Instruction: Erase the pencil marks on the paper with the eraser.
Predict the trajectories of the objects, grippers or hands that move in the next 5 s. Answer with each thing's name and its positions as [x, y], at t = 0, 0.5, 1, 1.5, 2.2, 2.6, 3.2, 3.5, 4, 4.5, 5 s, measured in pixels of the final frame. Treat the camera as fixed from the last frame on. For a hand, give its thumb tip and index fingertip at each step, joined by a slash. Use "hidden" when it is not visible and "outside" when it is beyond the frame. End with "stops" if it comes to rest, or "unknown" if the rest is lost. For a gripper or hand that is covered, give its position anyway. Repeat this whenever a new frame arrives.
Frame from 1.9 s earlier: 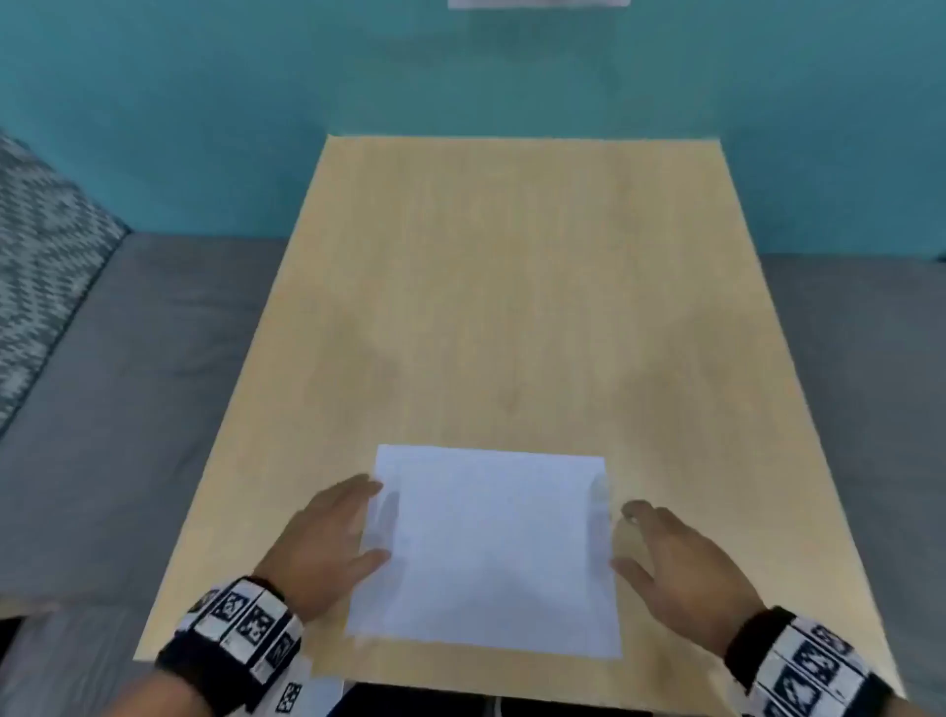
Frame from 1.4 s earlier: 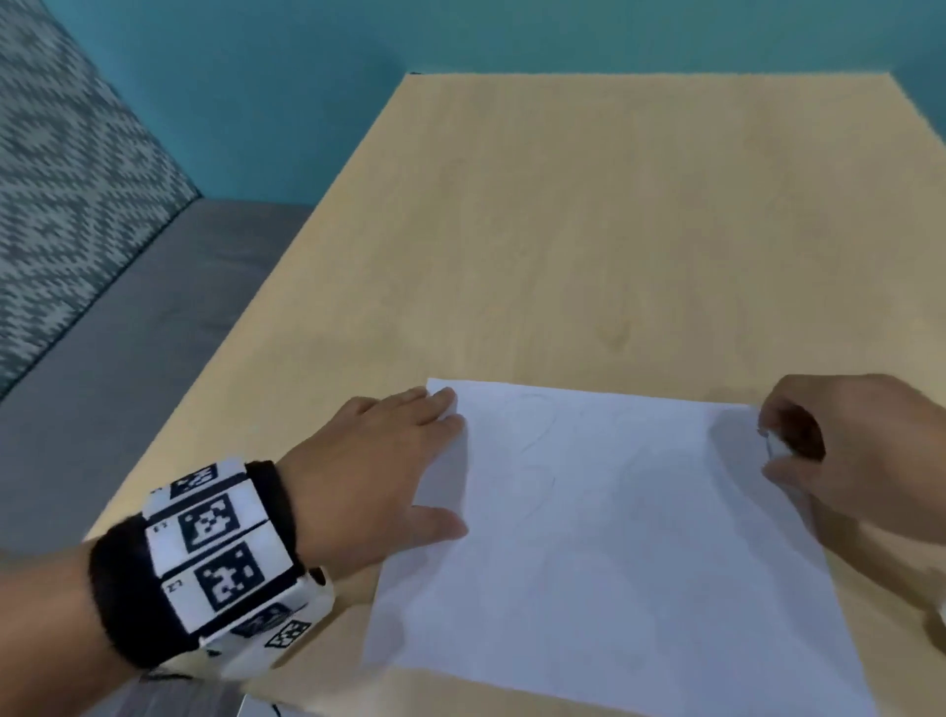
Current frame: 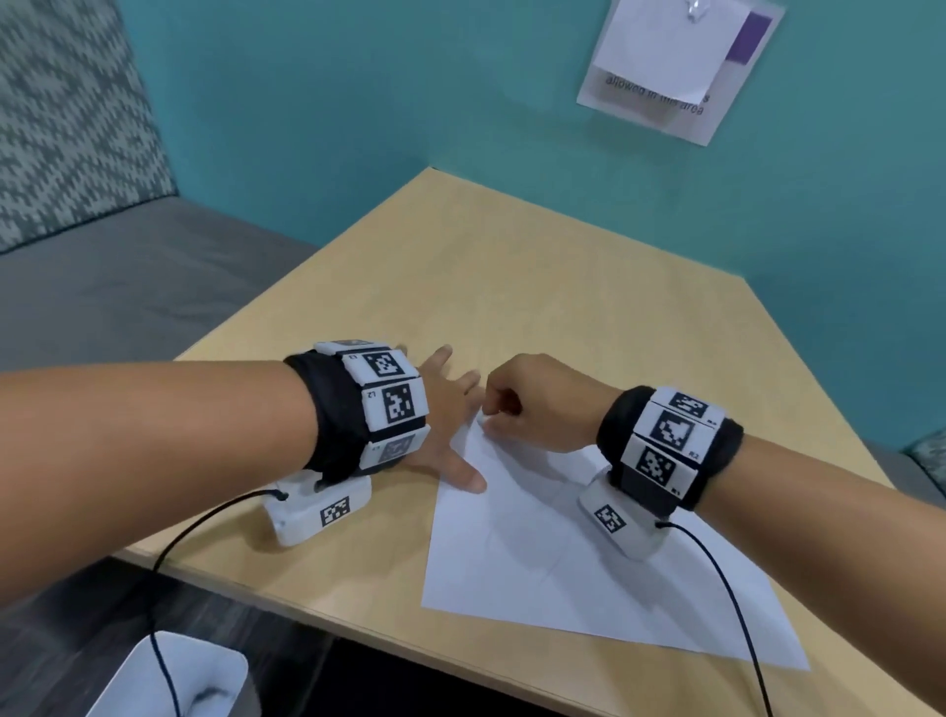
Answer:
small white eraser: hidden hidden [495, 417] [497, 423] [499, 431] [504, 435] [524, 417] hidden hidden hidden [533, 416]
left hand: [482, 485]/[488, 392] [479, 484]/[486, 384] [475, 486]/[480, 386] [488, 488]/[510, 387] [483, 493]/[499, 393] [484, 494]/[498, 392] [494, 498]/[508, 392] [505, 498]/[521, 408] [507, 501]/[522, 405] [506, 502]/[523, 399] [505, 501]/[525, 397]
right hand: [489, 418]/[501, 422] [505, 398]/[518, 399] [498, 416]/[507, 419] [511, 406]/[524, 414] [513, 429]/[523, 433] [518, 434]/[529, 435] [534, 417]/[544, 421] [527, 448]/[535, 449] [529, 449]/[540, 452] [552, 422]/[558, 422] [541, 419]/[554, 420]

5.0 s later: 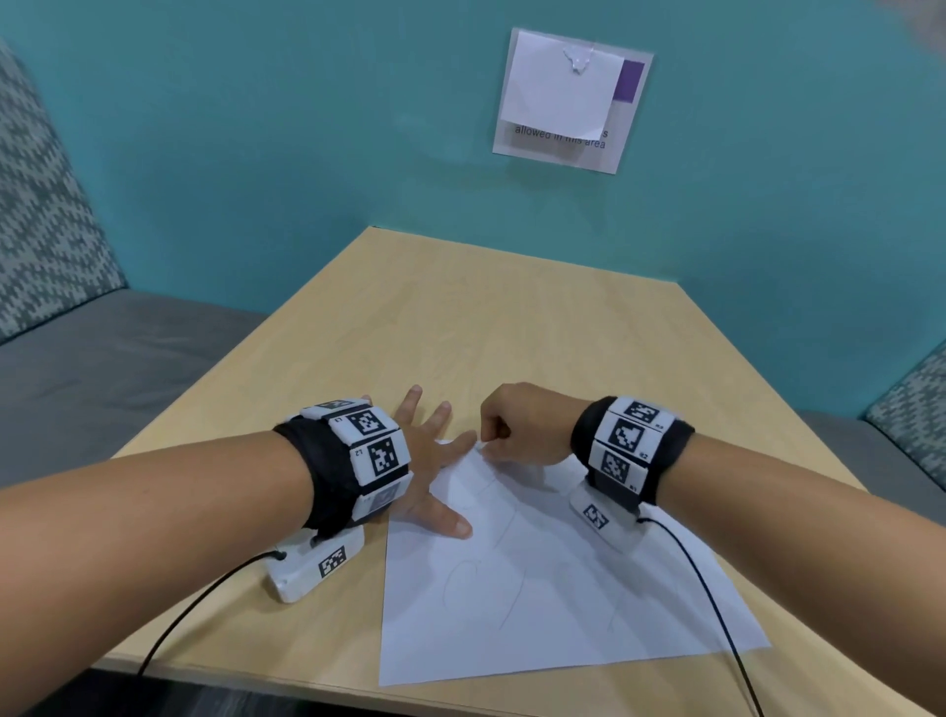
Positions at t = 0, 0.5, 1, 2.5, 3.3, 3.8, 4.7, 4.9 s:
white sheet of paper: [544, 553] [542, 555] [538, 559] [540, 549] [539, 529] [533, 533] [535, 529] [535, 524]
small white eraser: [482, 446] [485, 456] [497, 456] hidden [487, 495] hidden hidden [476, 488]
left hand: [465, 534]/[474, 430] [465, 533]/[472, 431] [471, 542]/[482, 432] [481, 541]/[493, 437] [432, 578]/[452, 454] [435, 578]/[462, 478] [437, 573]/[458, 454] [438, 572]/[454, 450]
right hand: [489, 448]/[504, 447] [496, 453]/[508, 453] [502, 454]/[506, 453] [493, 502]/[500, 503] [492, 494]/[492, 486] [449, 534]/[444, 533] [459, 534]/[468, 536] [482, 486]/[485, 486]

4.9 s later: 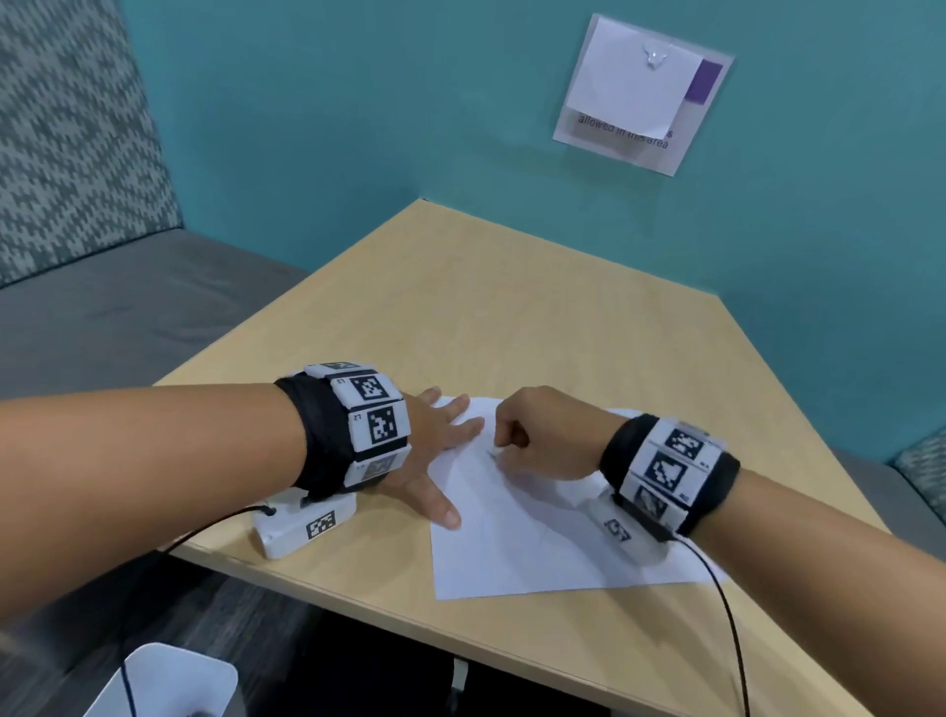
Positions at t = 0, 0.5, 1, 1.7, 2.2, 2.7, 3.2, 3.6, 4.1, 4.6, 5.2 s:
small white eraser: [498, 452] [496, 466] [490, 489] [530, 443] [534, 438] [510, 479] [539, 441] [531, 459] [535, 460] [524, 482] [526, 481]
left hand: [453, 523]/[480, 416] [453, 521]/[480, 414] [452, 519]/[479, 412] [466, 519]/[492, 402] [498, 518]/[522, 416] [498, 516]/[534, 430] [498, 518]/[524, 416] [494, 517]/[524, 418] stops
right hand: [505, 451]/[507, 452] [509, 464]/[515, 466] [505, 487]/[513, 488] [540, 443]/[544, 441] [541, 440]/[543, 439] [522, 479]/[528, 483] [548, 442]/[553, 442] [542, 460]/[545, 460] [542, 461]/[552, 461] [535, 481]/[542, 481] [534, 482]/[542, 478]

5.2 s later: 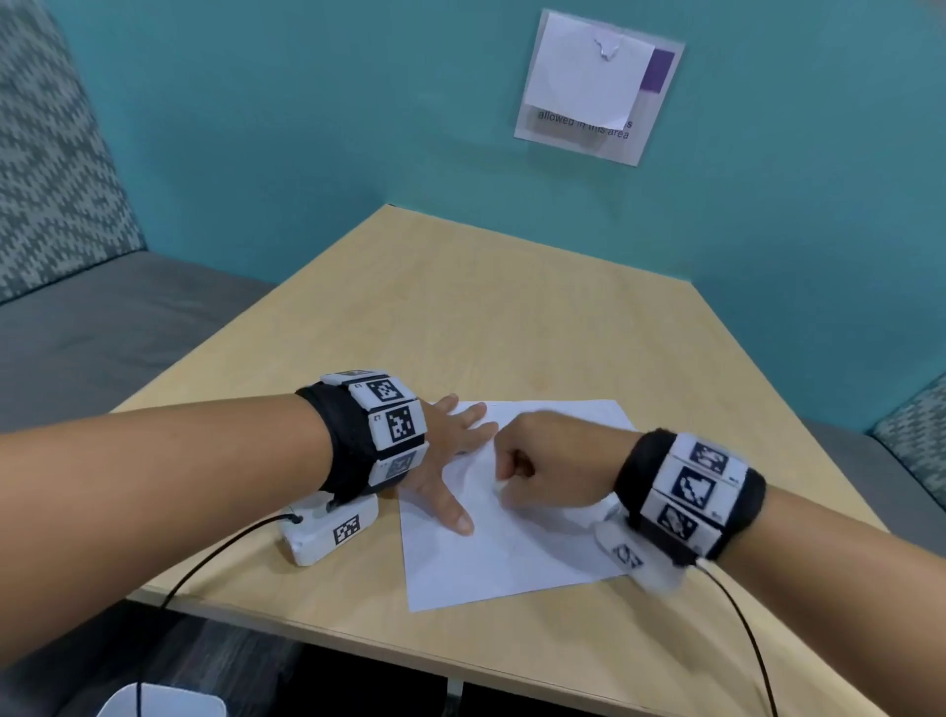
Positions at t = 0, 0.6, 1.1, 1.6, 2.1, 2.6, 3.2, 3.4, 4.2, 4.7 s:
small white eraser: [500, 486] [504, 486] [493, 493] [462, 521] [468, 528] [494, 499] [509, 485] [485, 542] [518, 491] [505, 532]
left hand: [464, 527]/[495, 422] [465, 526]/[495, 418] [446, 558]/[482, 444] [449, 566]/[489, 478] [452, 563]/[488, 461] [448, 561]/[485, 441] [446, 560]/[483, 441] [446, 560]/[481, 440] [487, 561]/[528, 463] [482, 573]/[531, 483]
right hand: [507, 487]/[516, 482] [511, 482]/[520, 481] [501, 489]/[506, 487] [471, 514]/[471, 518] [478, 521]/[488, 523] [507, 496]/[513, 495] [518, 485]/[520, 483] [496, 544]/[500, 543] [526, 489]/[528, 492] [520, 527]/[525, 527]

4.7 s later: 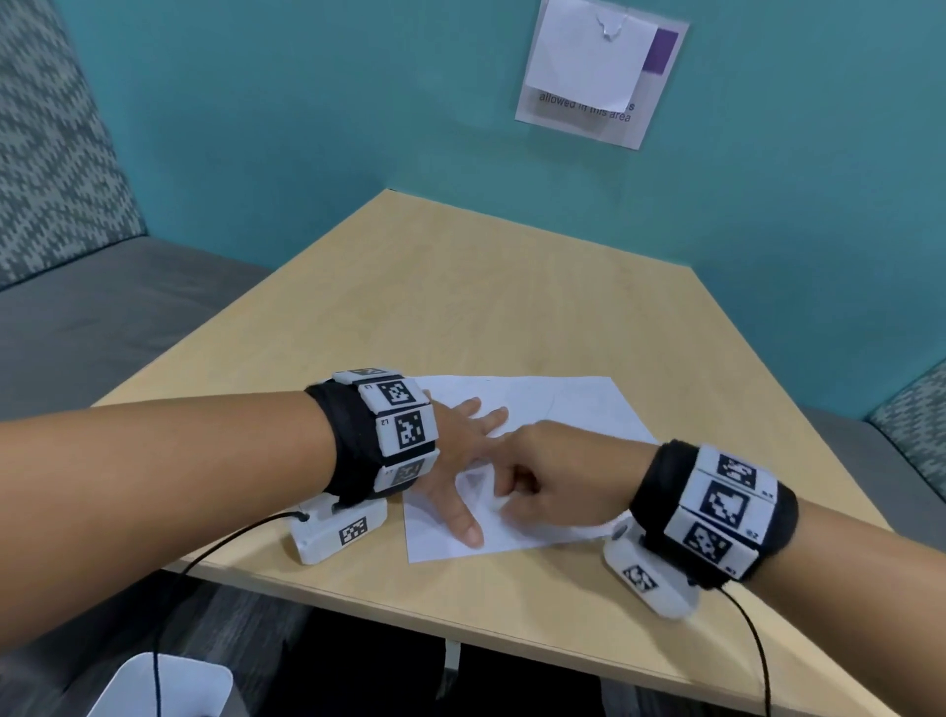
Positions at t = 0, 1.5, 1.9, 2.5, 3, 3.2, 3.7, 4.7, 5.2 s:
white sheet of paper: [520, 460] [520, 462] [520, 463] [520, 463] [519, 464] [519, 465] [513, 470] [492, 519] [495, 524]
small white eraser: [500, 504] [503, 515] [522, 476] [530, 462] [508, 500] [514, 490] [513, 504] [499, 437] [488, 437]
left hand: [477, 543]/[526, 460] [470, 544]/[523, 444] [472, 543]/[526, 436] [470, 543]/[519, 434] [468, 544]/[528, 441] [468, 545]/[526, 440] [454, 553]/[522, 442] [485, 497]/[512, 406] [484, 502]/[509, 403]
right hand: [514, 500]/[519, 500] [515, 511]/[517, 510] [533, 476]/[536, 478] [540, 463]/[547, 464] [521, 495]/[522, 500] [525, 487]/[527, 487] [522, 502]/[520, 497] [505, 434]/[513, 434] [498, 435]/[507, 436]

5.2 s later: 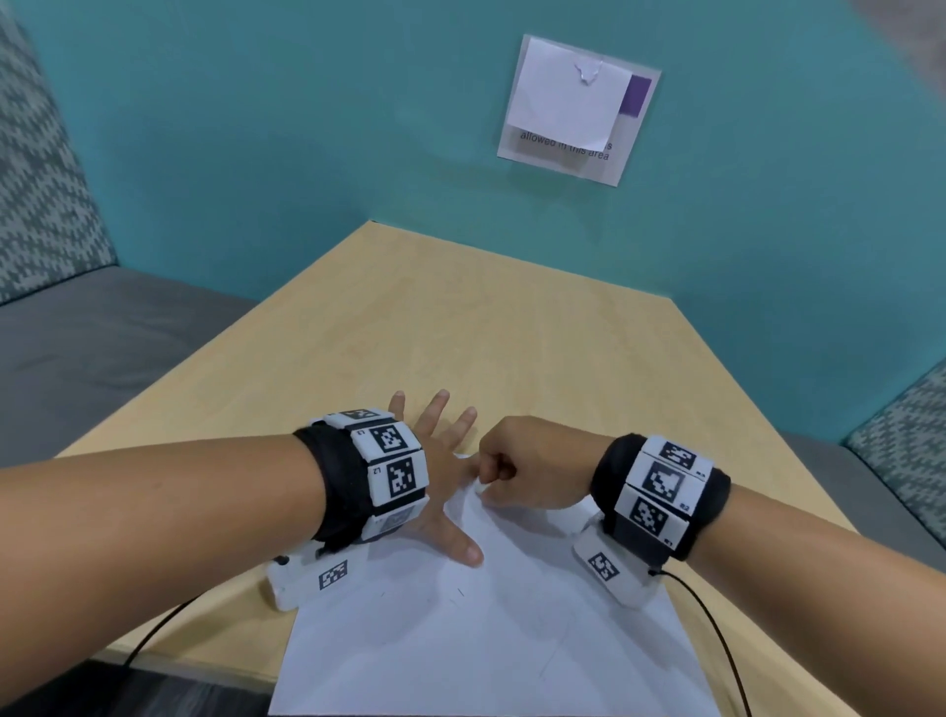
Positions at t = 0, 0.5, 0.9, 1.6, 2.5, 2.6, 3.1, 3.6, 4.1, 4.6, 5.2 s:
small white eraser: [479, 488] [484, 483] [501, 473] [488, 510] [508, 489] [509, 483] [517, 474] [520, 476] [517, 482] [512, 471] [521, 481]
left hand: [476, 560]/[499, 449] [475, 562]/[498, 452] [475, 561]/[493, 444] [475, 568]/[512, 465] [477, 567]/[508, 452] [476, 568]/[506, 454] [474, 568]/[504, 453] [472, 570]/[503, 452] [497, 549]/[520, 447] [497, 553]/[523, 446] [496, 552]/[511, 449]
right hand: [490, 486]/[499, 485] [488, 485]/[499, 483] [504, 475]/[509, 471] [494, 510]/[501, 506] [511, 491]/[516, 487] [512, 486]/[519, 484] [521, 477]/[532, 475] [524, 478]/[531, 476] [521, 484]/[526, 480] [517, 474]/[530, 473] [524, 481]/[529, 479]

